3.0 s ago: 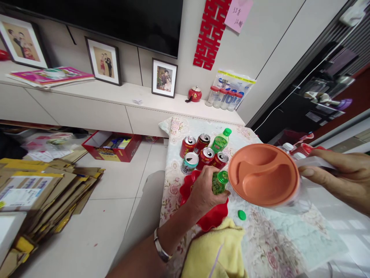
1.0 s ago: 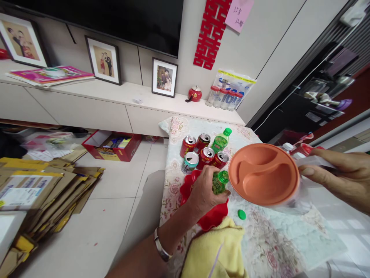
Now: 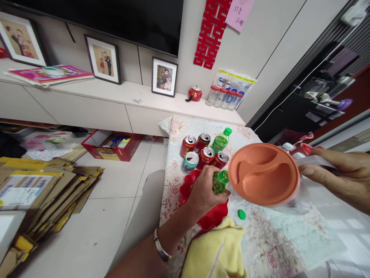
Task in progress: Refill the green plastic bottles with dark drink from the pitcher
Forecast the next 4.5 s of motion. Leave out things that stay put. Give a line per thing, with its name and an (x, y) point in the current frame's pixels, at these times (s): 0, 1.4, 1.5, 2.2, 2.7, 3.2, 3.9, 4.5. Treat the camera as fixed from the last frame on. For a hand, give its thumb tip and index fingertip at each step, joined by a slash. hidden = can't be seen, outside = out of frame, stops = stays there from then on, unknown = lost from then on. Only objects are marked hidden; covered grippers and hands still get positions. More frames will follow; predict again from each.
right hand: (297, 167)/(299, 173) (299, 168)/(300, 173) (299, 168)/(299, 173) (301, 168)/(302, 175) (299, 167)/(301, 174) (300, 166)/(301, 173) (297, 168)/(304, 178) (297, 167)/(300, 174)

